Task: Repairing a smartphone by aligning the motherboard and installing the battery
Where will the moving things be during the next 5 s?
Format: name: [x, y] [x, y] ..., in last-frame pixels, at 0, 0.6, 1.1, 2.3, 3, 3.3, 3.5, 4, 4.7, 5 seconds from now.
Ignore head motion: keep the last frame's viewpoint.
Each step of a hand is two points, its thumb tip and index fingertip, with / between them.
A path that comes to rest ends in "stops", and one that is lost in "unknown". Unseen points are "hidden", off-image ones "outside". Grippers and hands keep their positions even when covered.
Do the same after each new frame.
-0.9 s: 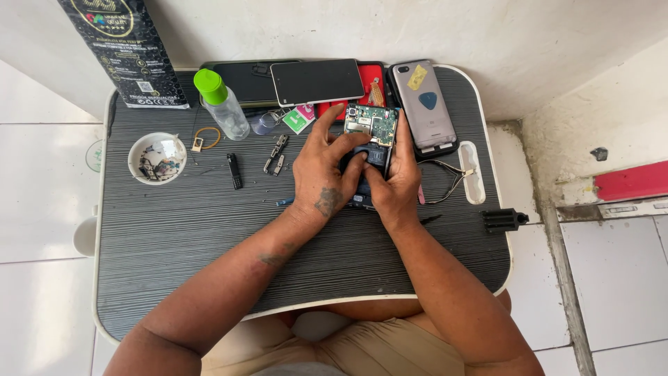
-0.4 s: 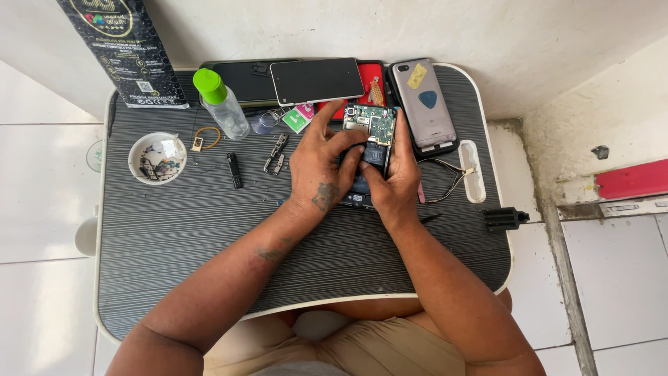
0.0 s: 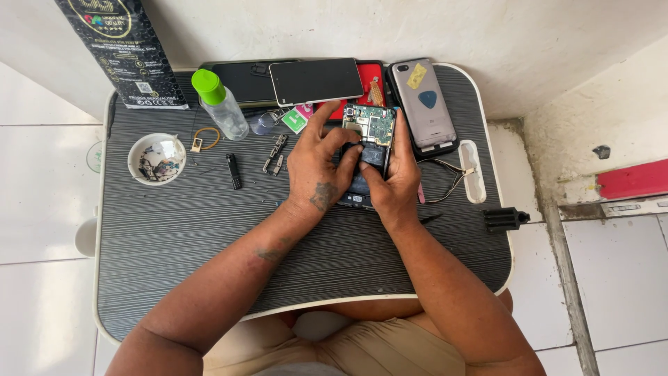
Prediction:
left hand: [358, 144]/[357, 139] [354, 141]/[360, 129] [349, 140]/[367, 131] [356, 144]/[364, 138] [358, 144]/[359, 138] [357, 145]/[359, 140] [357, 146]/[359, 141] [354, 144]/[358, 141] [353, 145]/[350, 127] [356, 148]/[344, 100]

